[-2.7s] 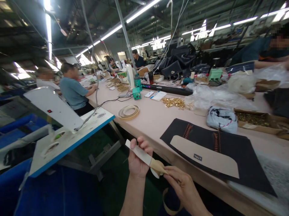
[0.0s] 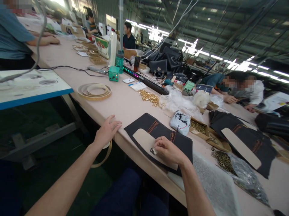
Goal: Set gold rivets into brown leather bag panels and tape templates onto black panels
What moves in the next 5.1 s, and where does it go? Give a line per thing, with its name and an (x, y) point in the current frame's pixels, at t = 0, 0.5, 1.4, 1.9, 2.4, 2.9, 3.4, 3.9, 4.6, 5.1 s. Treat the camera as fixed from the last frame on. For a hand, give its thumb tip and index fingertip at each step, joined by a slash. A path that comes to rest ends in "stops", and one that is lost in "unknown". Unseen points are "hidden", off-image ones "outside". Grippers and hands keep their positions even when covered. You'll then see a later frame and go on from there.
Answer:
curled tape strip with tan backing: (112, 150) (113, 139) stops
brown leather panel with gold dragonfly: (159, 141) (159, 141) (159, 141) (159, 141) (161, 142) (159, 137) (150, 151) (146, 155) stops
right hand: (156, 148)/(155, 151) (153, 150)/(151, 152) (153, 149)/(154, 142) (156, 156)/(155, 144) (166, 164)/(163, 153) (192, 140)/(185, 140) (174, 135)/(173, 133) (161, 139)/(159, 137) stops

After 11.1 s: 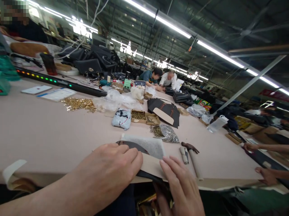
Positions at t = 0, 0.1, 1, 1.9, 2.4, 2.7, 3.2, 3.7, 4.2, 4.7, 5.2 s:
brown leather panel with black backing: (147, 163) (149, 170) (133, 172) (138, 172) (143, 159) (141, 163) (138, 171) (136, 171) (138, 169) stops
slim metal punch: (186, 154) (186, 154) (186, 154) (186, 154) (186, 154) (186, 154) (187, 155) (173, 145) (157, 146) (160, 150) (159, 151)
right hand: (164, 188)/(161, 171) (171, 182)/(162, 171) (156, 157)/(155, 149) (154, 148)/(153, 152) (153, 147)/(154, 149) (178, 141)/(176, 139) (187, 154)/(186, 155) (175, 142)/(174, 141) (162, 143)/(161, 143) (165, 146)/(163, 148) (164, 146)/(161, 150)

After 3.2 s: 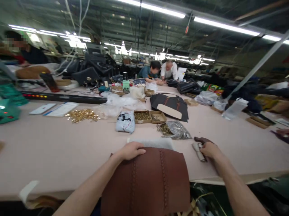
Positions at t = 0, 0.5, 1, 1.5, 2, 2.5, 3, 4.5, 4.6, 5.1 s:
slim metal punch: (203, 151) (183, 144) (165, 147) (169, 151) (168, 153) (165, 152) (163, 152) (154, 150) stops
left hand: (145, 151)/(142, 154) (145, 152)/(142, 155) (148, 152)/(150, 154) (147, 153)/(150, 153) (148, 153)/(151, 151) (148, 153)/(151, 151) (148, 153)/(151, 151) (144, 153)/(147, 151) (145, 154)/(148, 153) (149, 153)/(151, 156)
right hand: (202, 150)/(201, 151) (184, 141)/(184, 140) (169, 145)/(168, 144) (174, 147)/(172, 150) (173, 148)/(170, 152) (170, 148)/(168, 151) (168, 147)/(166, 151) (150, 149)/(150, 152) (150, 149)/(150, 151) (152, 149)/(152, 150)

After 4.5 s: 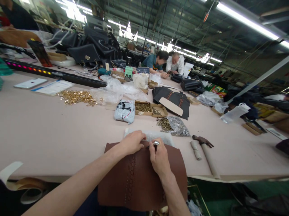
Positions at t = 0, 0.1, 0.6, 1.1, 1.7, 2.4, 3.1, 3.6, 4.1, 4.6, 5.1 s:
brown leather panel with black backing: (144, 176) (144, 176) (144, 176) (144, 176) (144, 176) (144, 176) (144, 176) (144, 176) (144, 176) (144, 176) (146, 181)
slim metal punch: (155, 144) (155, 143) (153, 143) (150, 142) (150, 142) (150, 142) (149, 141) (150, 143) (168, 142) (190, 151) (190, 151)
claw hammer with wrapped handle: (207, 153) (207, 153) (207, 153) (212, 152) (198, 140) (233, 118) (224, 151) (214, 156) stops
left hand: (143, 146)/(146, 144) (145, 147)/(148, 146) (149, 146)/(150, 149) (152, 147)/(151, 147) (150, 147)/(151, 149) (150, 146)/(150, 149) (150, 148)/(150, 145) (150, 148)/(150, 150) (151, 156)/(150, 144) (141, 147)/(146, 139) (146, 158)/(142, 143)
right hand: (152, 143)/(151, 146) (151, 142)/(151, 145) (154, 144)/(153, 144) (209, 150)/(212, 150) (194, 148)/(191, 144) (196, 139)/(204, 110) (212, 149)/(215, 144) (195, 141)/(193, 137) (168, 140)/(166, 139) (162, 151)/(166, 137) (150, 162)/(155, 144)

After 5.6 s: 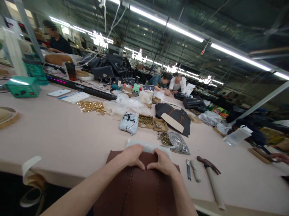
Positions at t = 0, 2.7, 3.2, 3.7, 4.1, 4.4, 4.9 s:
small gold dragonfly ornament: hidden (132, 109) (153, 150) (150, 153) (150, 153) (151, 154) (152, 157)
left hand: (145, 170)/(142, 155) (143, 156)/(145, 151) (146, 155)/(149, 155) (149, 154)/(151, 155) (149, 152)/(150, 158) (149, 153)/(151, 156) (150, 158)/(151, 159)
right hand: (148, 169)/(154, 158) (134, 111)/(133, 111) (154, 151)/(154, 151) (151, 155)/(150, 154) (151, 155)/(154, 149) (152, 155)/(154, 150) (153, 157)/(153, 156)

